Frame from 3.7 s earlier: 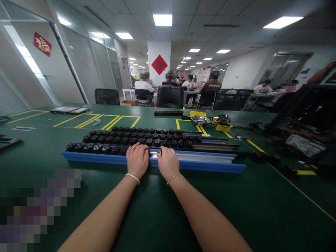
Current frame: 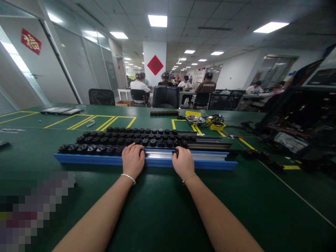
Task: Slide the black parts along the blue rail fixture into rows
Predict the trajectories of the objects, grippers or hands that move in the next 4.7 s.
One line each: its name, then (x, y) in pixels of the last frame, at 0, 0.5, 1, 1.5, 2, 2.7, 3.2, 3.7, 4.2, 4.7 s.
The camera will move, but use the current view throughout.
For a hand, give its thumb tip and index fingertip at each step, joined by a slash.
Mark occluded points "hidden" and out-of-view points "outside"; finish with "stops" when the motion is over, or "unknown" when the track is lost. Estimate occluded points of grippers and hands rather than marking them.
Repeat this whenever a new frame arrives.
black round plastic part: (177, 152) (179, 152) (182, 153) (186, 153) (188, 153) (192, 153) (194, 153) (199, 154) (205, 153) (210, 153)
right hand: (176, 153)/(176, 149) (179, 154)/(179, 149) (180, 154)/(182, 153) (183, 154)/(185, 150) (187, 154)/(188, 149) (189, 154)/(190, 150) (191, 154)/(193, 149) (196, 154)/(198, 149) (202, 154)/(203, 149) (208, 154)/(209, 150)

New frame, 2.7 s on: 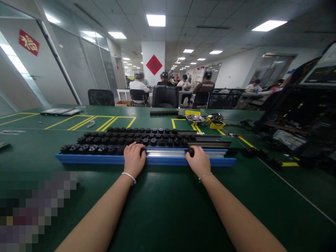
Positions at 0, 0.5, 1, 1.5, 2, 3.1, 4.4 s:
black round plastic part: (192, 151) (194, 152) (199, 152) (204, 151) (210, 151) (220, 151) (225, 152)
right hand: (189, 152)/(190, 149) (191, 153)/(193, 148) (196, 153)/(197, 148) (202, 152)/(203, 148) (208, 153)/(209, 148) (217, 153)/(219, 149) (221, 152)/(226, 148)

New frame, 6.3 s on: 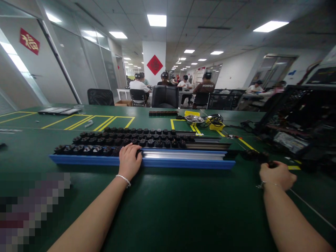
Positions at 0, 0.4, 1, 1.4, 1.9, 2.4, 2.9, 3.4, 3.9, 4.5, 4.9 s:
black round plastic part: (138, 152) (138, 152) (138, 152) (137, 152) (138, 152) (141, 152) (143, 153) (148, 152) (150, 152) (151, 153) (153, 153)
left hand: (140, 153)/(141, 148) (140, 153)/(141, 148) (139, 153)/(137, 148) (139, 153)/(138, 149) (141, 153)/(139, 149) (144, 153)/(142, 149) (146, 154)/(145, 148) (150, 154)/(147, 148) (152, 154)/(149, 147) stops
right hand: (264, 164)/(270, 163) (262, 162)/(266, 159) (233, 153)/(233, 145) (208, 157)/(203, 156) stops

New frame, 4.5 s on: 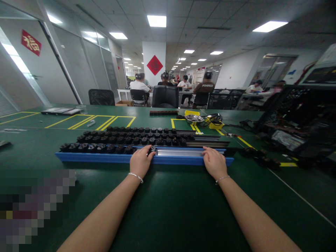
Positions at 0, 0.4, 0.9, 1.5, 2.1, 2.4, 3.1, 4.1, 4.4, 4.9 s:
black round plastic part: (153, 150) (155, 150) (158, 150) (162, 151) (163, 151) (164, 151) (166, 151) (177, 151) (180, 151) (183, 151)
left hand: (153, 152)/(151, 146) (154, 152)/(152, 146) (155, 154)/(154, 148) (153, 156)/(156, 150) (156, 160)/(160, 152) (156, 162)/(161, 153) (158, 162)/(163, 154) (155, 161)/(159, 151) stops
right hand: (207, 154)/(202, 155) (207, 154)/(202, 155) (207, 155)/(202, 155) (181, 163)/(176, 154) (174, 163)/(167, 154) (175, 162)/(168, 154) (167, 155)/(170, 147) (176, 152)/(177, 148) (177, 152)/(179, 151) (180, 152)/(182, 149)

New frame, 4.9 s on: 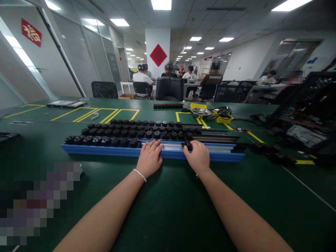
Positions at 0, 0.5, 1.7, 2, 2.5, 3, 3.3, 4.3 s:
black round plastic part: (189, 146) (195, 146) (207, 147) (211, 147) (217, 147) (223, 146) (225, 147) (235, 149)
right hand: (187, 147)/(189, 144) (192, 147)/(194, 145) (204, 147)/(206, 145) (207, 147)/(209, 146) (214, 147)/(215, 148) (221, 148)/(223, 147) (221, 148)/(223, 147) (230, 148)/(232, 147)

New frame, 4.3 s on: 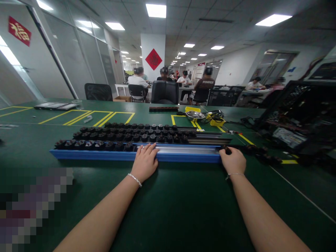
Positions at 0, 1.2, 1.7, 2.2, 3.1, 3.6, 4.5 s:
black round plastic part: (227, 150) (232, 150) (240, 151) (256, 157) hidden hidden hidden
left hand: (156, 158)/(160, 151) (157, 157)/(159, 153) (158, 157)/(158, 154) (158, 158)/(158, 154) (159, 156)/(159, 152) (135, 146)/(133, 140) (132, 148)/(132, 143)
right hand: (223, 150)/(225, 149) (228, 150)/(228, 149) (236, 151)/(236, 151) (251, 157)/(253, 157) (198, 151)/(195, 143) stops

